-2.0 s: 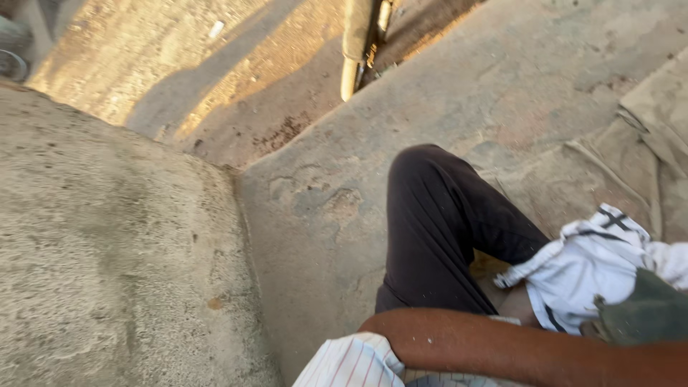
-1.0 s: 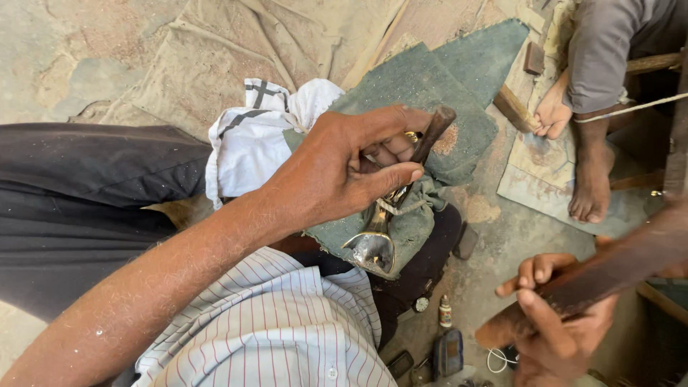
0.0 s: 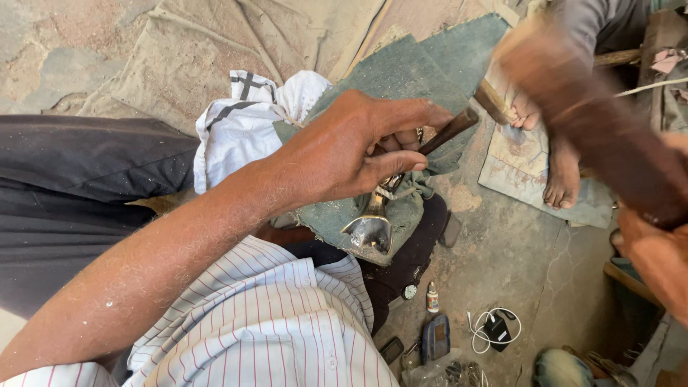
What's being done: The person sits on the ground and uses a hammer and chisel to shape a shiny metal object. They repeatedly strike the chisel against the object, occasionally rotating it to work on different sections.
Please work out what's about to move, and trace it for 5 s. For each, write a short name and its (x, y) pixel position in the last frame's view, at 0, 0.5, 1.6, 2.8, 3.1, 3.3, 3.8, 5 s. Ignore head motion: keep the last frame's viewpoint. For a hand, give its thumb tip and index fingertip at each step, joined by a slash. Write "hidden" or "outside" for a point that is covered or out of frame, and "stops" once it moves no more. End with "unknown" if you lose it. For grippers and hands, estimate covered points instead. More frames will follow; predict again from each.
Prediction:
shiny brass vase: (383, 193) (383, 193) (383, 193) (383, 193) (383, 193) (383, 193) (383, 193) (417, 170)
metal chisel: (444, 133) (428, 125) (437, 141) (412, 167) (408, 163) (405, 174) (355, 121) hidden
wooden mallet stick: (597, 124) (621, 116) (585, 151) (528, 171) outside (580, 159) (584, 185) hidden
left hand: (422, 166)/(445, 117) (416, 160)/(436, 108) (423, 171)/(447, 124) (402, 184)/(416, 157) (399, 187)/(412, 159) (396, 192)/(407, 167) (359, 154)/(357, 118) (343, 187)/(339, 162)
right hand: (604, 209)/(616, 167) (617, 218)/(635, 176) (612, 217)/(628, 191) (623, 208)/(638, 187) (598, 228)/(614, 193) (603, 204)/(617, 170) (504, 213)/(526, 194) (302, 255)/(344, 228)

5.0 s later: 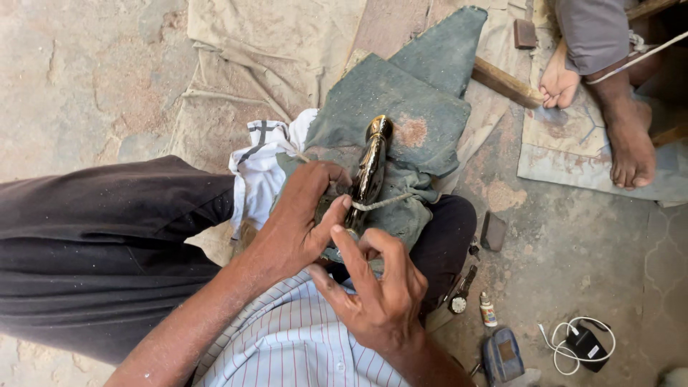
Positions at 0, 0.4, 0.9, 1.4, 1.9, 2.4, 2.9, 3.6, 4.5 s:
shiny brass vase: (370, 175) (398, 197) (380, 213) (374, 217) (338, 212) (326, 211) (320, 223) (344, 227) (343, 221)
metal chisel: hidden hidden hidden hidden (338, 169) (319, 162) (292, 175) (323, 190) (328, 171)
wooden mallet stick: hidden hidden hidden hidden hidden (458, 266) (447, 238) (443, 239) (450, 246)
thin rope: (371, 205) (383, 229) (370, 229) (313, 153) (358, 167) (349, 168) (328, 182) (355, 179) (355, 175)
left hand: (347, 204)/(343, 182) (380, 234)/(362, 211) (358, 242)/(361, 218) (392, 195)/(398, 171) (349, 179)/(350, 162) (327, 178)/(328, 158) (308, 195)/(300, 178) (346, 204)/(339, 184) (317, 181)/(330, 164)
right hand: (321, 274)/(351, 243) (397, 276)/(423, 257) (356, 291)/(353, 267) (335, 282)/(331, 257) (377, 267)/(385, 246) (411, 273)/(439, 241) (395, 257)/(417, 227) (397, 255)/(417, 227) (401, 258)/(422, 230)

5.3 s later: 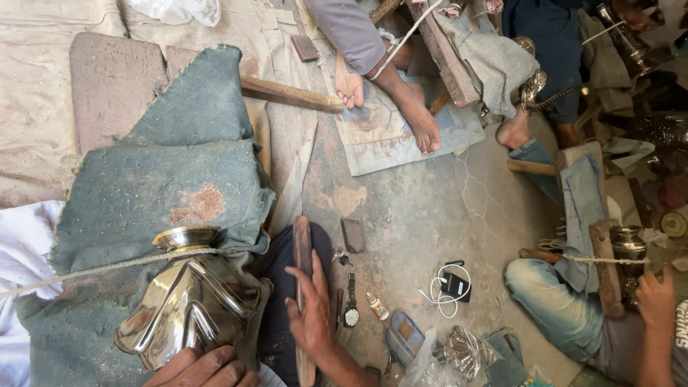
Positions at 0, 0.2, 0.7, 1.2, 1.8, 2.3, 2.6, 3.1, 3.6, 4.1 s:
shiny brass vase: (191, 306) (193, 305) (217, 310) (210, 322) (214, 316) (201, 343) stops
wooden mallet stick: (304, 299) (292, 307) (293, 343) (293, 343) (293, 343) (303, 296) (345, 271) (314, 295) (291, 317) (300, 303)
gray-green cloth: (167, 193) (167, 193) (176, 199) (158, 208) (157, 214) (167, 200) stops
left hand: (231, 382)/(247, 373) (248, 382)/(260, 371) outside outside outside (191, 282)/(190, 249) (233, 235)/(231, 224) (199, 281)/(213, 248) (216, 253)/(239, 220) (166, 270)/(199, 240)
right hand: (291, 304)/(290, 268) (285, 308)/(292, 272) (266, 168)/(271, 138) (249, 191)/(257, 163) (273, 227)/(276, 198) (310, 340)/(312, 288) (346, 313)/(357, 257) (286, 355)/(299, 309) (260, 353)/(280, 302) (264, 351)/(284, 301)

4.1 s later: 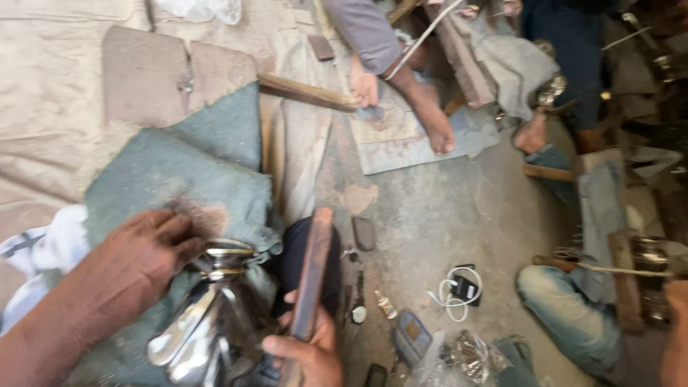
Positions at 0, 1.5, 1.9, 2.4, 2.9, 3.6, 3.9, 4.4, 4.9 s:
metal chisel: hidden (207, 280) (238, 249) (306, 272) (315, 264) (316, 274) (316, 268) (317, 259) (318, 254)
wooden mallet stick: (308, 296) (334, 241) (310, 171) (412, 283) (411, 295) (416, 295) (391, 291) (439, 273) (397, 273)
gray-green cloth: (188, 188) (188, 188) (199, 189) stops
left hand: (180, 259)/(213, 231) (199, 296)/(208, 265) (243, 264)/(254, 248) (276, 277)/(308, 260) (283, 266)/(321, 249) (293, 264)/(328, 255) (298, 261)/(331, 254) (301, 270)/(333, 245) (301, 269)/(326, 244)
right hand: (271, 343)/(292, 296) (310, 290)/(319, 258) (299, 244)/(305, 210) (369, 337)/(383, 314) (382, 327)/(395, 310) (383, 320)/(395, 305) (386, 316)/(398, 297) (394, 304)/(407, 292) (401, 298)/(411, 283)

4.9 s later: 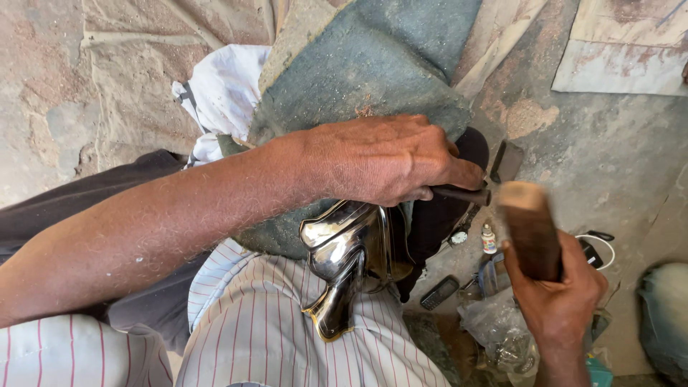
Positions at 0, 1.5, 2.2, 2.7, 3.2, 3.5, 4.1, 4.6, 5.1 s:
metal chisel: (459, 193) (449, 179) (449, 164) (448, 160) (440, 151) (433, 155) (420, 152) (421, 154) (406, 162)
wooden mallet stick: (530, 234) (654, 234) (627, 187) (593, 185) (600, 174) (625, 177) (539, 181) (552, 175) (533, 173)
left hand: (435, 202)/(473, 186) (425, 194)/(464, 164) (427, 180)/(466, 143) (428, 177)/(461, 136) (424, 172)/(453, 129) (416, 173)/(439, 136) (413, 170)/(430, 137) (410, 172)/(417, 145) (406, 173)/(413, 156)
right hand: (511, 248)/(533, 240) (555, 237)/(587, 223) (587, 238)/(619, 216) (590, 229)/(629, 210) (594, 228)/(630, 204) (587, 221)/(615, 200) (583, 213)/(624, 181) (587, 223)/(609, 190) (586, 215)/(607, 199)

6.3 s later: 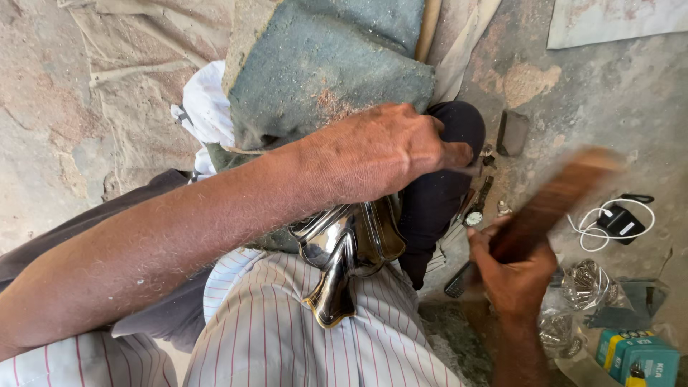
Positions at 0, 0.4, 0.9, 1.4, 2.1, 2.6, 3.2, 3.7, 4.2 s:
metal chisel: (462, 169) (458, 166) (449, 165) (457, 167) (438, 172) (445, 166) (428, 162) (435, 151) (434, 147)
wooden mallet stick: (543, 215) (555, 207) (513, 205) (570, 176) (516, 210) (514, 172) (517, 187) (572, 157) (585, 141)
left hand: (426, 146)/(469, 147) (423, 141)/(467, 139) (418, 161)/(461, 141) (421, 146)/(464, 140) (414, 170)/(447, 149) (408, 156)/(459, 145) (407, 175)/(427, 149) (411, 166)/(444, 135) (413, 164)/(437, 133)
right hand: (470, 234)/(491, 224) (481, 236)/(502, 226) (493, 238)/(513, 234) (486, 220)/(513, 209) (507, 235)/(528, 230) (497, 215)/(522, 204) (515, 227)/(537, 208) (511, 214)/(536, 199) (517, 209)/(534, 194)

